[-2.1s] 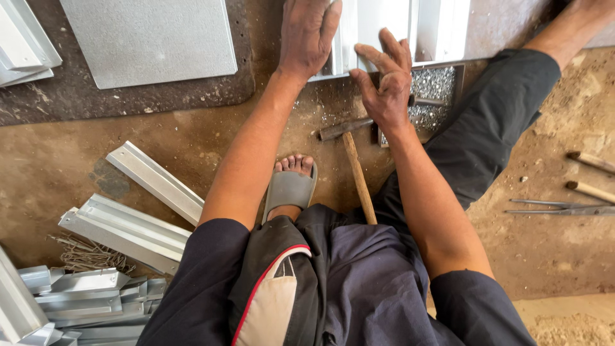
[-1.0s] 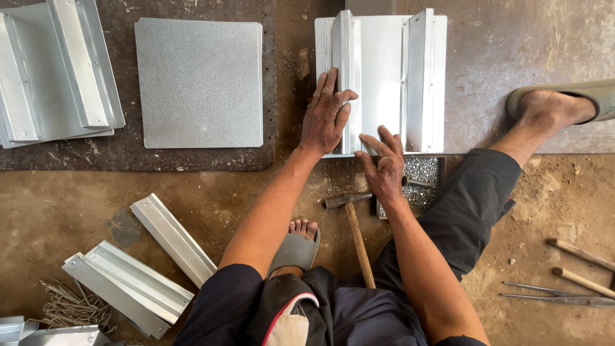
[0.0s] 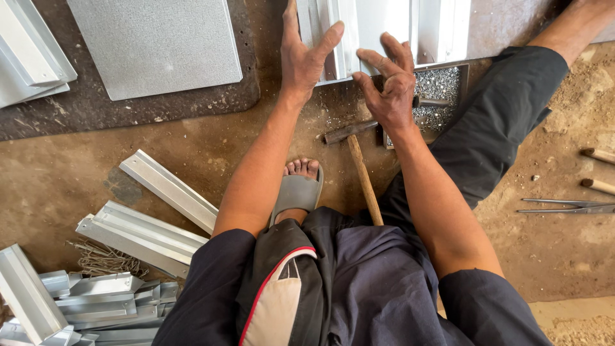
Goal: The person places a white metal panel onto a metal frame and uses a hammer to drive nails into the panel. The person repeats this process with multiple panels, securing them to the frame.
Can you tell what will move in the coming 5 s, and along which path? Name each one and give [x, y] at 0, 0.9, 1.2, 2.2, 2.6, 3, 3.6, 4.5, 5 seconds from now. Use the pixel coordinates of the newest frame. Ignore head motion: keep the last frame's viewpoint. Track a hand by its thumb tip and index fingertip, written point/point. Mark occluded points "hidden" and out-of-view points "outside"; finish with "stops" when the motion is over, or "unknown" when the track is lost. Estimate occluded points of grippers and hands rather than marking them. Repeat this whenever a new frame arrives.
metal panel with two raised channels: [382, 27] outside outside [391, 46] [392, 44] [389, 43] [388, 41] [390, 25] [390, 36]
wooden-handled hammer: [360, 168] [360, 168] [360, 168] [360, 168] [360, 168] [360, 168] [360, 168] [388, 116] [388, 122]
left hand: [338, 35]/outside [341, 30]/outside [342, 26]/outside [341, 30]/outside [341, 29]/outside [341, 37]/outside [343, 39]/[305, 2] [345, 33]/[320, 16] [346, 34]/[321, 15]
right hand: [352, 74]/[359, 55] [400, 133]/[402, 126] [400, 124]/[401, 122] [364, 80]/[360, 79] [365, 83]/[362, 82] [400, 75]/[393, 82] [352, 153]/[369, 138] [391, 142]/[394, 165] [388, 146]/[391, 162]

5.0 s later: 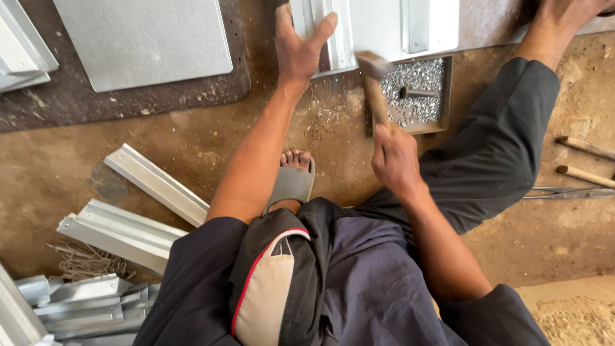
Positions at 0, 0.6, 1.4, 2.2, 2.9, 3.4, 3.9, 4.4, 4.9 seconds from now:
metal panel with two raised channels: [375, 24] [373, 23] [374, 15] outside [387, 16] [386, 27] [382, 36] [382, 36] [392, 25]
wooden-handled hammer: [378, 104] [397, 117] [366, 146] [358, 155] stops
left hand: [332, 22]/[307, 6] [332, 21]/[303, 6] [337, 19]/outside [335, 17]/[339, 6] [325, 20]/[315, 9] [330, 14]/[314, 3] [336, 5]/outside [328, 16]/[315, 5] [328, 20]/[311, 11]
right hand: [378, 130]/[382, 146] [377, 129]/[375, 142] [363, 162]/[369, 180] [385, 117]/[388, 122] [378, 111]/[379, 106] [339, 85]/[339, 81] [337, 72]/[335, 68] [381, 68]/[375, 72] [347, 118]/[355, 123]

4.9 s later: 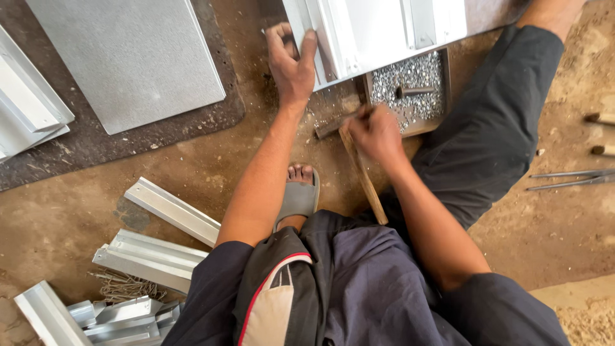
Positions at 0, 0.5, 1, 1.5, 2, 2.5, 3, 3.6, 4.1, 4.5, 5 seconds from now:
metal panel with two raised channels: [377, 27] outside [381, 17] [382, 22] [383, 30] [386, 26] [385, 22] [385, 21] [380, 50] [382, 39] outside
wooden-handled hammer: [357, 165] [362, 125] [359, 114] [356, 108] [376, 122] [376, 113] [400, 135] [371, 141] [355, 167] stops
left hand: [310, 33]/[294, 28] [313, 26]/[299, 42] [317, 28]/[305, 44] [318, 31]/[308, 44] [318, 30]/[310, 35] [320, 32]/[310, 38] [323, 30]/[314, 37] [324, 26]/[311, 30] [315, 35]/[286, 13] [343, 67]/[350, 38] [335, 72]/[345, 72]
right hand: [347, 124]/[357, 128] [367, 144]/[373, 162] [371, 137]/[374, 159] [369, 137]/[374, 156] [392, 141]/[373, 163] [374, 145]/[367, 155] [363, 152]/[366, 155] [379, 152]/[382, 183] [386, 126]/[388, 128] [397, 112]/[398, 113] [368, 117]/[366, 114]

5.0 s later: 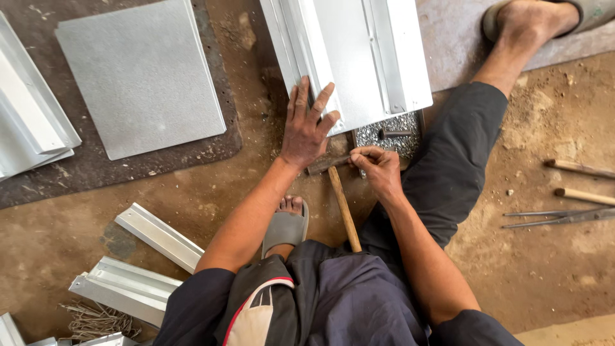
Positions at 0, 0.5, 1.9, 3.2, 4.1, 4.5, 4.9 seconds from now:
metal panel with two raised channels: [348, 53] [391, 41] [350, 73] [350, 82] [355, 73] [356, 72] [355, 52]
wooden-handled hammer: [341, 199] [341, 199] [354, 93] [360, 100] [349, 96] [390, 97] [381, 189]
left hand: [325, 115]/[333, 115] [341, 87]/[331, 56] [344, 144]/[337, 129] [316, 57]/[267, 31] [317, 58]/[275, 34] [319, 54]/[270, 32] [322, 43]/[261, 18]
right hand: [354, 155]/[353, 153] [330, 75]/[340, 71] [359, 120]/[370, 144] [369, 129]/[358, 162] [363, 121]/[369, 140] [378, 129]/[381, 132] [388, 209]/[399, 228]

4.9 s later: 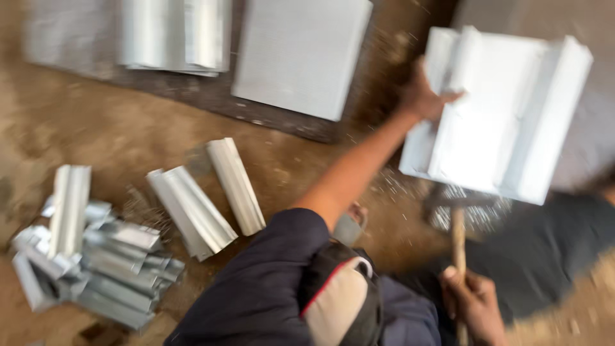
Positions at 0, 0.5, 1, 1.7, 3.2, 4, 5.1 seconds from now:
metal panel with two raised channels: [495, 113] [476, 114] [464, 115] [455, 120] [451, 130] stops
wooden-handled hammer: [458, 245] [413, 226] [413, 226] [413, 226] [423, 235] [470, 189] outside
left hand: [469, 92]/[423, 47] [437, 149]/[442, 105] [457, 155]/[465, 134] [424, 151]/[432, 157] [421, 144]/[431, 156] [425, 150]/[434, 157] [427, 150]/[430, 155]
right hand: [447, 268]/[447, 292] [452, 212]/[455, 216] [459, 213]/[458, 213] [443, 185]/[446, 180] [418, 259]/[418, 265] [461, 225]/[453, 241] [502, 250]/[484, 252]

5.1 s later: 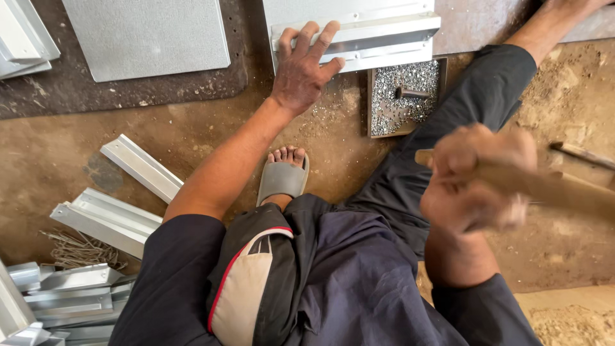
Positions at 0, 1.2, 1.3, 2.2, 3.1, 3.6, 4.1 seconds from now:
metal panel with two raised channels: [351, 27] [318, 8] [318, 2] [290, 18] [292, 21] [290, 29] [296, 39]
wooden-handled hammer: [538, 185] [351, 151] [351, 151] [351, 151] [351, 151] [351, 151] [363, 156]
left hand: [332, 62]/[337, 66] [378, 59]/[366, 15] [378, 75]/[372, 33] [352, 66]/[369, 29] [353, 75]/[369, 18] [338, 65]/[361, 30] [354, 78]/[357, 29]
right hand: [422, 140]/[410, 147] [379, 115]/[382, 117] [384, 109]/[386, 115] [360, 83]/[364, 77] [377, 68]/[375, 59] [374, 68]/[372, 58] [360, 173]/[361, 177]

